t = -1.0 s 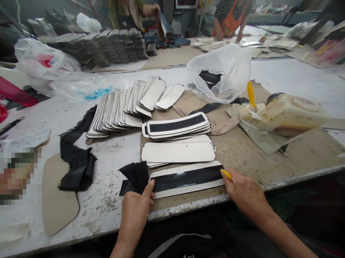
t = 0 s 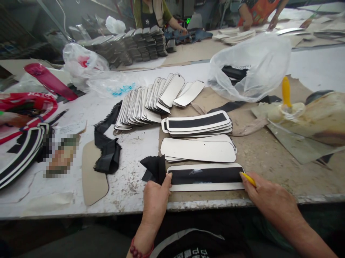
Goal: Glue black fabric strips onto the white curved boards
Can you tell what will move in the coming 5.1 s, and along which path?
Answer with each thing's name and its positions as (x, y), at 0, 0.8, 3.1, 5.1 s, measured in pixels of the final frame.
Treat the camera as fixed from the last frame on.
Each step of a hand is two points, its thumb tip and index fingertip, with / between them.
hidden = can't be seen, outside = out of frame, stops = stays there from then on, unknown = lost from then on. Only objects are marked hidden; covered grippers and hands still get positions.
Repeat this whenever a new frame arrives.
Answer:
bunch of black fabric strips: (155, 169) (157, 169) (133, 194) hidden
black fabric strip: (205, 176) (206, 176) (200, 191) hidden
white curved board: (205, 177) (205, 177) (195, 209) hidden
left hand: (171, 172)/(171, 190) (172, 173)/(170, 192) (152, 196)/(145, 209) unknown

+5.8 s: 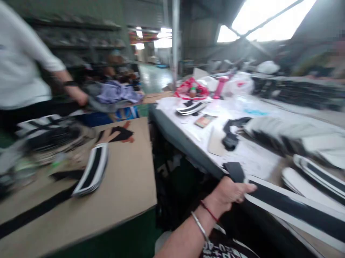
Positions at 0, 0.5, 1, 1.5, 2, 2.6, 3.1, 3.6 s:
bunch of black fabric strips: (234, 172) (245, 167) (246, 171) (243, 170) (246, 162) (289, 139) (285, 154) (259, 172)
black fabric strip: (302, 213) (294, 204) (292, 208) (286, 207) (298, 206) outside outside outside
white curved board: (302, 214) (295, 206) (291, 210) (285, 209) (295, 207) outside outside outside
white curved board: (315, 191) (315, 191) (315, 191) (315, 191) (315, 191) (315, 191) (343, 199) (322, 214)
left hand: (253, 180)/(246, 184) (263, 182)/(251, 188) (262, 184)/(250, 189) (261, 185)/(248, 191) (264, 173)/(246, 177) (311, 149)/(292, 155) (292, 167)/(281, 164) (278, 189)/(272, 196)

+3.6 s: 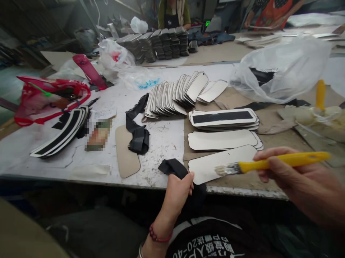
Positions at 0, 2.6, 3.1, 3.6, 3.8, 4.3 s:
yellow-handled glue brush: (272, 163) hidden (289, 180) (261, 198) (241, 210) (286, 193)
bunch of black fabric strips: (174, 168) hidden (177, 165) (177, 174) (199, 190) (202, 201)
black fabric strip: hidden hidden hidden hidden (213, 185) (260, 194)
white curved board: (222, 164) hidden (230, 169) (226, 169) stops

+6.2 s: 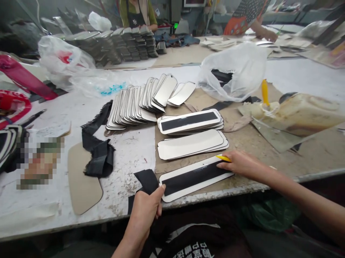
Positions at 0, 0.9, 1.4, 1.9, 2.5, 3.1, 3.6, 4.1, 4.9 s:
yellow-handled glue brush: (225, 158) (238, 152) (235, 157) (236, 160) (259, 163) (262, 172) (258, 167) (248, 160) (238, 197)
bunch of black fabric strips: (146, 182) (147, 181) (144, 185) (144, 186) (137, 189) (131, 191) (128, 197) (147, 188) (149, 186)
black fabric strip: (195, 177) (196, 176) (196, 178) (195, 179) (201, 178) (207, 173) (196, 180) (201, 177) (198, 178)
white curved board: (195, 178) (197, 177) (197, 180) (196, 180) (203, 180) (207, 175) (198, 183) (202, 179) (199, 180)
left hand: (165, 184)/(161, 215) (165, 182)/(162, 214) (164, 186)/(160, 219) (164, 187)/(160, 220) (156, 189)/(147, 210) (156, 189)/(150, 191) (158, 194)/(149, 194) (172, 185)/(166, 203) (175, 185)/(168, 214)
right hand: (219, 164)/(224, 165) (231, 153)/(232, 158) (224, 160)/(233, 167) (224, 160)/(232, 167) (237, 159)/(235, 169) (236, 157)/(243, 173) (233, 167)/(241, 175) (239, 158)/(242, 164) (224, 189)/(204, 178)

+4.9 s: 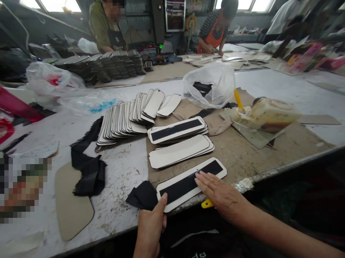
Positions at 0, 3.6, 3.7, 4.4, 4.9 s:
yellow-handled glue brush: (226, 195) hidden (242, 138) (222, 175) (241, 162)
bunch of black fabric strips: (142, 196) (146, 188) (146, 190) (146, 194) (146, 194)
black fabric strip: (190, 183) (176, 124) stops
white curved board: (191, 184) (176, 124) stops
white curved board: (179, 151) (196, 173) (195, 176) (187, 182) (190, 183)
left hand: (167, 192)/(163, 222) (163, 191)/(164, 212) (164, 192)/(166, 212) (165, 197)/(168, 219) (166, 196)/(169, 220)

